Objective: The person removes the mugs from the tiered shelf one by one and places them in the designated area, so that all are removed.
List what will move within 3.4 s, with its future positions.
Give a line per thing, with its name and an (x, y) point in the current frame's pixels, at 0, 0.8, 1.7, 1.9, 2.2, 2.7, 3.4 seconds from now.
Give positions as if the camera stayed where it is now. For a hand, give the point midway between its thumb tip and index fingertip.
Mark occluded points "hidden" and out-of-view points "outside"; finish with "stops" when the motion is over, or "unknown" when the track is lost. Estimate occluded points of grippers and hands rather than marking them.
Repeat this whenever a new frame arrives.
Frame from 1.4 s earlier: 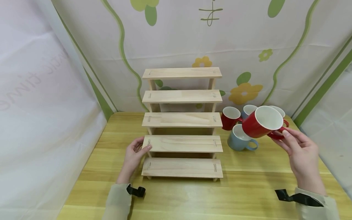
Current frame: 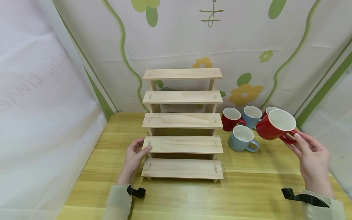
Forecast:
red mug with white interior: (276, 125) (274, 131) (271, 137) (270, 137) (269, 138) (269, 138) hidden
right hand: (298, 134) (294, 139) (289, 144) (288, 144) stops

